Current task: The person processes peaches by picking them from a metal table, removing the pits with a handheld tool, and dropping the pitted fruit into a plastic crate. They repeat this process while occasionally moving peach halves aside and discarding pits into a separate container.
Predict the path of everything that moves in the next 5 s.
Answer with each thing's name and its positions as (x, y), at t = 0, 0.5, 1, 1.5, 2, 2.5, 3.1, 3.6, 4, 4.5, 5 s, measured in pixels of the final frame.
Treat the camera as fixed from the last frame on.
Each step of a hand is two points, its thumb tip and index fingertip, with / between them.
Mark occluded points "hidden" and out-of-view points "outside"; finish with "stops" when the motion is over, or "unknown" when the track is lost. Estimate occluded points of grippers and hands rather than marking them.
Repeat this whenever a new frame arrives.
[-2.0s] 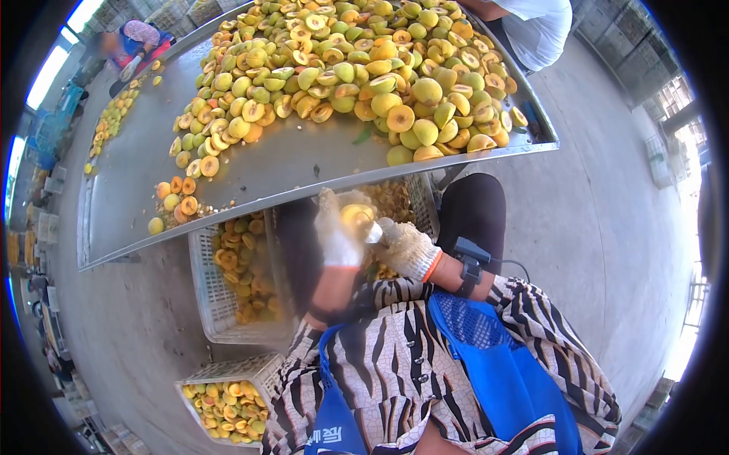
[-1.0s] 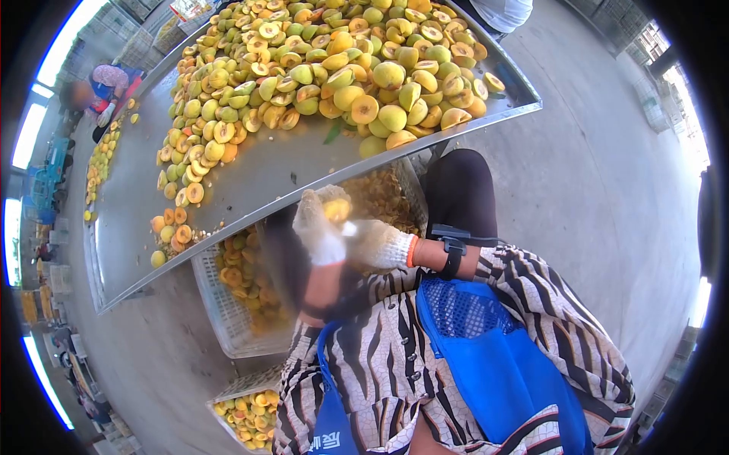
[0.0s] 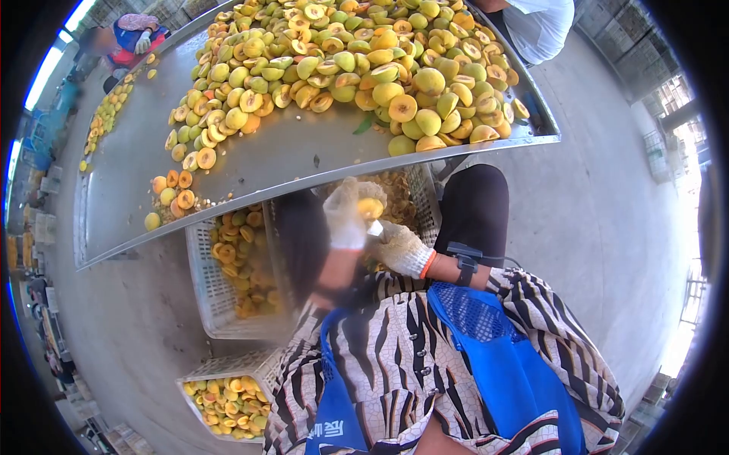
metal pitting tool: (375, 229) (377, 237) (371, 229) (376, 213) (384, 214) (408, 204) (372, 198) (375, 214) (380, 226) (385, 236) (402, 198)
yellow peach half: (369, 208) (368, 218) (358, 206) (266, 220) hidden hidden hidden hidden hidden hidden hidden
yellow peach half: (402, 108) (402, 108) (402, 108) (402, 108) (402, 108) (368, 118) (348, 181) (359, 198) (369, 205) (368, 211) (245, 209)
left hand: (351, 181)/(369, 192) (353, 186)/(371, 202) (331, 182)/(350, 191) (239, 207)/(246, 202) (380, 118)/(355, 107) (372, 113)/(358, 109) (332, 168)/(346, 160) (334, 173)/(359, 175) (342, 180)/(365, 185) (354, 182)/(371, 187) (234, 202)/(232, 195)
right hand: (369, 246)/(367, 241) (381, 259)/(380, 261) (367, 246)/(373, 234) (379, 228)/(384, 220) (386, 226)/(385, 222) (397, 212)/(401, 209) (374, 211)/(374, 204) (375, 230)/(378, 215) (380, 240)/(378, 236) (383, 253)/(385, 256) (390, 216)/(391, 212)

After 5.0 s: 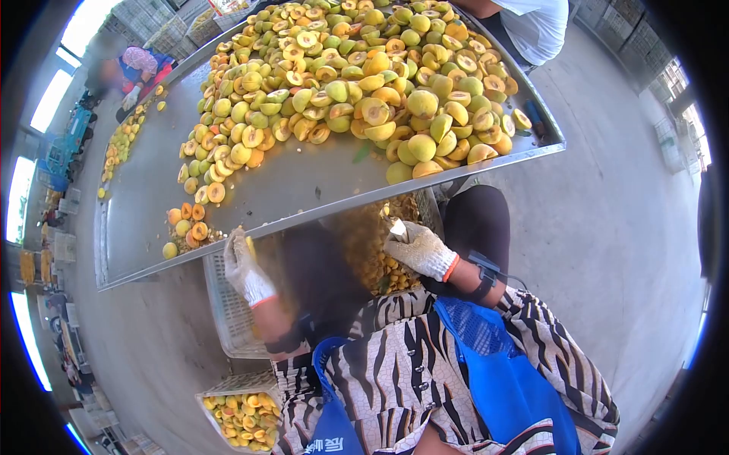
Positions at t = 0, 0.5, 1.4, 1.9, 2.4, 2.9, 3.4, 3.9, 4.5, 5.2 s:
metal pitting tool: (396, 229) (389, 248) (389, 224) (358, 240) (365, 255) (372, 259) (384, 264) (375, 258) (392, 267) (390, 265)
green-skinned peach half: (399, 173) (373, 183) (320, 204) (343, 224) (355, 235) (361, 238) (357, 236) (366, 237) (346, 236) hidden
left hand: (239, 239)/(237, 232) (404, 166)/(379, 147) (292, 190)/(315, 184) (314, 211)/(338, 207) (332, 217)/(350, 218) (348, 223)/(361, 227) (334, 214)/(356, 214) (347, 215)/(369, 219) (321, 214)/(344, 215) (420, 167)/(408, 138)
right hand: (384, 247)/(386, 243) (386, 265)/(390, 255) (380, 241)/(389, 233) (359, 256)/(365, 245) (365, 270)/(362, 265) (375, 278)/(376, 279) (382, 287)/(387, 288) (378, 270)/(376, 267) (396, 284)/(397, 281) (397, 281)/(396, 280)

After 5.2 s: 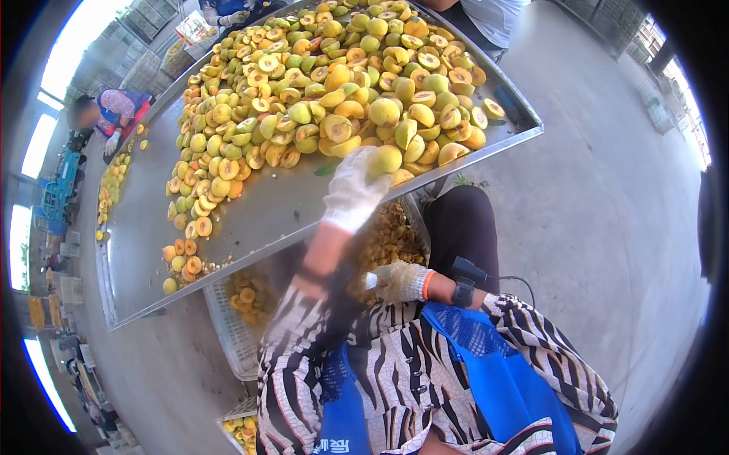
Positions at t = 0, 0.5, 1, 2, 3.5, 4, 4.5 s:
metal pitting tool: (370, 280) (374, 262) (341, 262) (345, 273) (356, 284) (360, 286) (353, 288)
yellow-green peach half: (386, 159) (318, 207) (324, 254) (329, 262) (346, 267) stops
left hand: (384, 182)/(369, 153) (311, 202)/(317, 193) (292, 238)/(314, 239) (290, 249)/(322, 249) (325, 252)/(349, 257) (327, 252)/(349, 259) (317, 250)/(344, 258)
right hand: (378, 295)/(379, 293) (375, 274)/(376, 271) (340, 278)/(344, 266) (348, 286)/(346, 282) (356, 303)/(354, 300) (364, 303)/(365, 305) (355, 309)/(362, 312)

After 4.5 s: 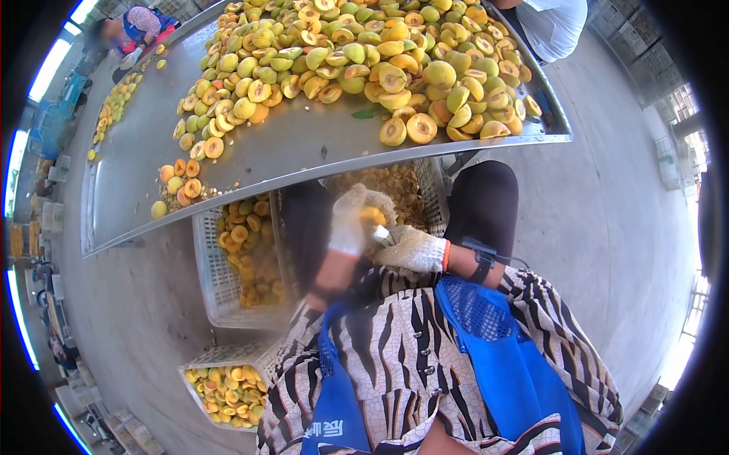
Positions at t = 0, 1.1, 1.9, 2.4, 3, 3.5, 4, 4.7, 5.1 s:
metal pitting tool: (382, 234) (397, 207) (434, 187) (376, 203) (387, 222) (391, 215) (387, 221) (387, 228) (381, 227)
yellow peach half: (393, 132) (393, 132) (378, 127) (353, 194) (376, 203) (381, 195) (381, 201) (381, 208) (376, 205)
left hand: (353, 185)/(378, 200) (238, 204)/(227, 199) (379, 122)/(374, 117) (329, 166)/(351, 166) (352, 174)/(373, 181) (358, 170)/(377, 175) (367, 172)/(385, 179) (368, 183)/(382, 188) (370, 191)/(377, 184)
right hand: (382, 256)/(385, 263) (393, 226)/(395, 227) (416, 205)/(419, 205) (375, 222)/(380, 208) (387, 238)/(388, 230) (387, 235)/(379, 230) (385, 241)/(385, 242) (381, 248)/(383, 250) (377, 244)/(378, 238)

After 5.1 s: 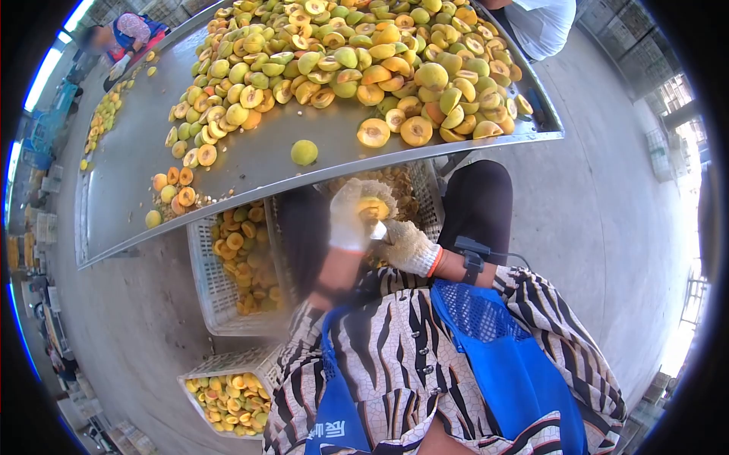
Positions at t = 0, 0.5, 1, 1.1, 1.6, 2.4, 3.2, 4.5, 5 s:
metal pitting tool: (378, 230) (379, 235) (380, 242) (382, 238) (407, 183) (390, 201) (404, 200) (385, 191) (393, 221)
yellow peach half: (372, 208) (372, 211) (374, 220) (377, 217) (321, 222) (233, 296) hidden hidden hidden
small green peach half: (304, 152) (304, 152) (304, 152) (304, 152) (304, 152) (304, 152) hidden (354, 207) (368, 200)
left hand: (366, 194)/(373, 187) (356, 185)/(370, 188) (355, 190)/(374, 195) (359, 188)/(379, 194) (305, 204)/(320, 200) (218, 295)/(227, 285) (319, 138)/(298, 133) (344, 186)/(354, 178) (345, 183)/(361, 180)
right hand: (375, 246)/(376, 240) (379, 262)/(379, 263) (377, 267)/(381, 269) (384, 260)/(381, 264) (401, 207)/(395, 208) (382, 223)/(384, 222) (401, 230)/(391, 224) (374, 206)/(378, 192) (383, 230)/(388, 214)

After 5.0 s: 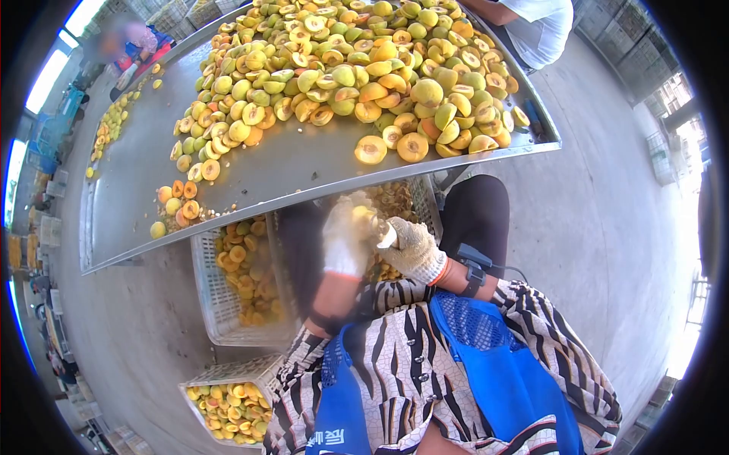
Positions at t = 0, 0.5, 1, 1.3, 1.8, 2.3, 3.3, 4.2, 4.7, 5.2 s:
metal pitting tool: (387, 237) (378, 236) (380, 239) (378, 241) (375, 237) (378, 241) (372, 244) (399, 208) (407, 203) (374, 217)
large yellow peach half: (370, 149) (370, 149) (370, 149) (370, 149) (370, 149) (370, 149) (370, 149) (370, 149) (350, 171) (354, 206)
left hand: (341, 200)/(357, 196) (345, 202)/(360, 199) (357, 206)/(368, 208) (353, 204)/(364, 207) (347, 200)/(359, 204) (356, 199)/(369, 207) (344, 201)/(365, 205) (363, 149)/(344, 131) (341, 150)/(348, 148) (332, 191)/(349, 181)
right hand: (378, 245)/(383, 230) (379, 249)/(377, 245) (383, 250)/(378, 242) (378, 256)/(374, 247) (374, 251)/(371, 236) (378, 256)/(373, 249) (376, 250)/(381, 265) (392, 230)/(397, 233) (389, 216)/(394, 216) (368, 238)/(375, 225)

